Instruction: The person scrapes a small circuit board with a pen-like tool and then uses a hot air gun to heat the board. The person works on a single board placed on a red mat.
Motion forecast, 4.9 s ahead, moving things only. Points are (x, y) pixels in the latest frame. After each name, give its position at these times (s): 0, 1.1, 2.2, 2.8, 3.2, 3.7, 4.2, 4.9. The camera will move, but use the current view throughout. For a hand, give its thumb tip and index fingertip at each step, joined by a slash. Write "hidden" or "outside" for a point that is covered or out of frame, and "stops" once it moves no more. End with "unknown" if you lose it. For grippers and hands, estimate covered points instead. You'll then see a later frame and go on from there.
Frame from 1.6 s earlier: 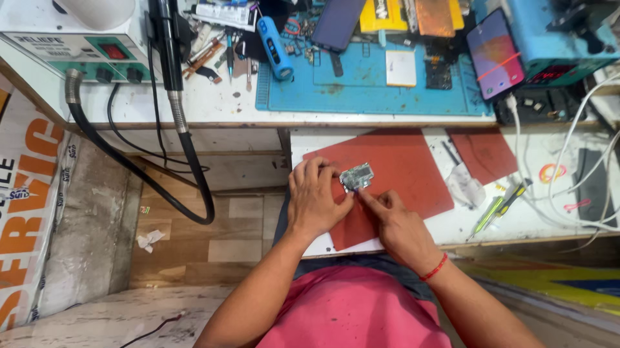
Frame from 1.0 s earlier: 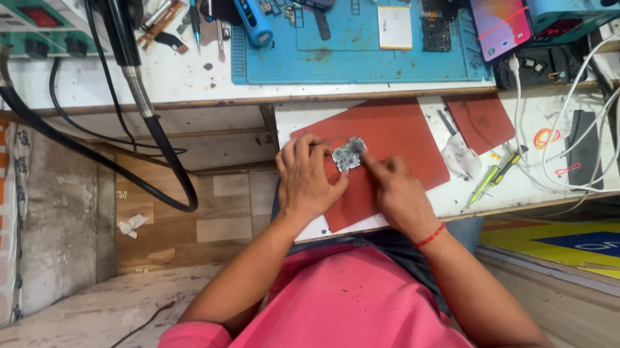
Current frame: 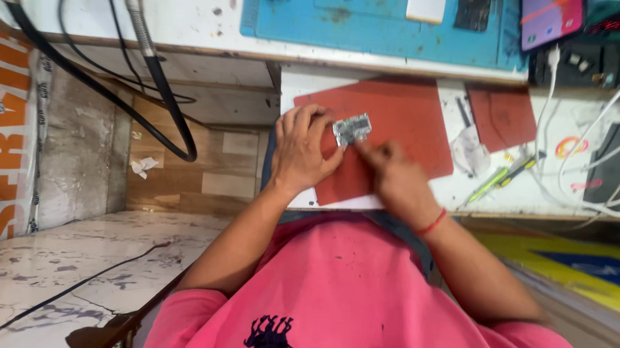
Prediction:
small cleaning brush: (356, 140) (345, 138) (367, 116) (353, 139) (347, 142) (348, 139) (352, 136) (353, 138)
right hand: (382, 164)/(359, 138) (367, 170)/(348, 141) (392, 152)/(374, 124) (380, 167)/(359, 137) (380, 170)/(360, 143) (376, 170)/(358, 140) (376, 163)/(360, 133) (377, 165)/(358, 136)

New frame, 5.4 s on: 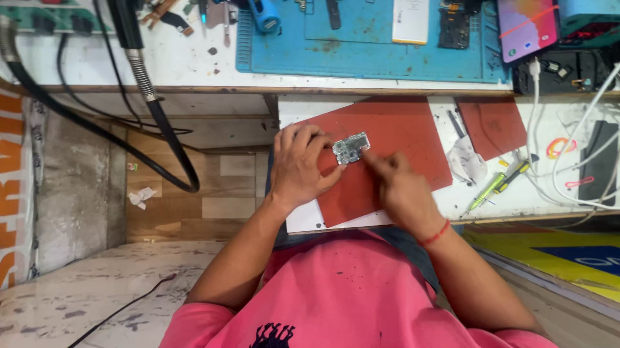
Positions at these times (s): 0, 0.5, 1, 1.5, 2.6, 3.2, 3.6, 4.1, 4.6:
small cleaning brush: (361, 151) (364, 135) (367, 137) (356, 146) (366, 133) (358, 148) (347, 153) (353, 158) (357, 142)

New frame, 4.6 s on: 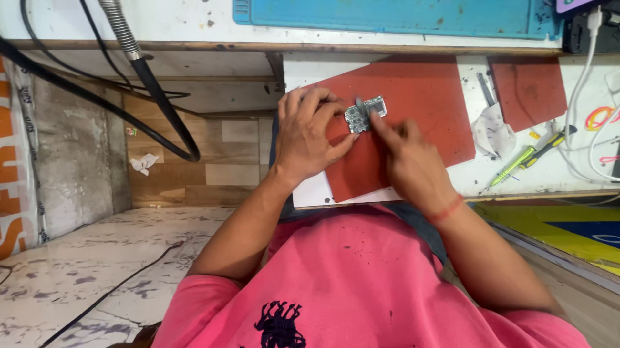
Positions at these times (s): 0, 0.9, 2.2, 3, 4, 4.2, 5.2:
small cleaning brush: (365, 109) (378, 101) (375, 117) (374, 121) (351, 120) (354, 117) (358, 127)

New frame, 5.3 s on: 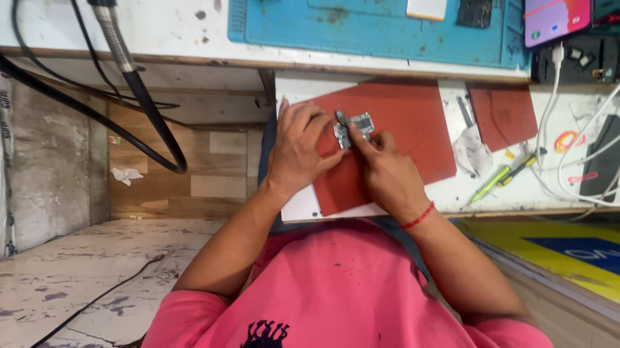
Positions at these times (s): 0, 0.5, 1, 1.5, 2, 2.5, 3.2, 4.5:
small cleaning brush: (344, 120) (367, 115) (372, 109) (361, 120) (361, 130) (344, 140) (344, 137) (360, 135)
right hand: (376, 168)/(354, 137) (392, 166)/(374, 133) (392, 159)/(374, 129) (388, 152)/(366, 120) (390, 165)/(369, 130) (383, 167)/(359, 137) (378, 161)/(356, 132) (382, 169)/(363, 138)

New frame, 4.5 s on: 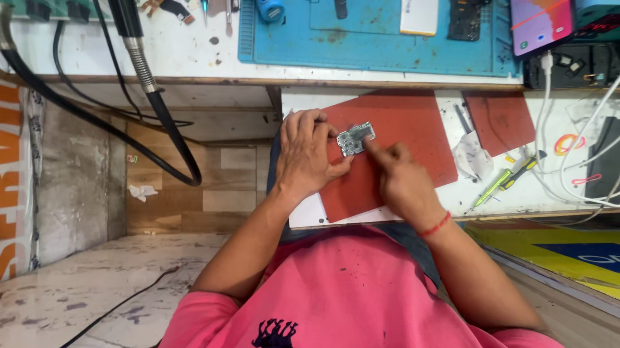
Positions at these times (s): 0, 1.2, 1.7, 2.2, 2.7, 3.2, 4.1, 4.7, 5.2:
small cleaning brush: (361, 138) (368, 125) (375, 132) (367, 124) (373, 142) (364, 138) (351, 144) (357, 134) (359, 130)
small circuit board: (356, 139) (355, 136) (358, 140) (355, 138) (358, 141) (353, 137) (355, 137) (344, 143) (342, 134)
left hand: (347, 156)/(331, 133) (348, 156)/(333, 135) (349, 157)/(333, 136) (349, 158)/(333, 136) (348, 155)/(335, 134) (345, 153)/(332, 132) (347, 162)/(333, 136) (340, 165)/(322, 142) (338, 158)/(320, 130)

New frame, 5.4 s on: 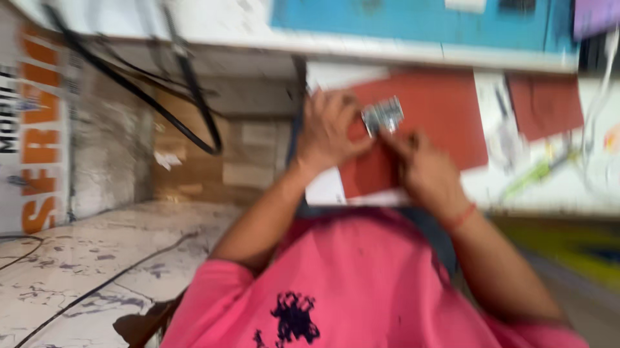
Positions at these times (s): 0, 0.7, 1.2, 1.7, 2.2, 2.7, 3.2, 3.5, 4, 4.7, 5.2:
small cleaning brush: (379, 128) (375, 120) (379, 128) (379, 121) (388, 114) (384, 116) (384, 115) (393, 102) (391, 102) (391, 114) (394, 107)
right hand: (406, 154)/(388, 127) (405, 142)/(386, 114) (413, 154)/(391, 124) (407, 153)/(389, 124) (411, 144)/(395, 113) (409, 146)/(393, 114) (407, 145)/(390, 117) (408, 150)/(392, 116) (406, 147)/(391, 116) (412, 143)/(399, 115) (411, 144)/(397, 116)

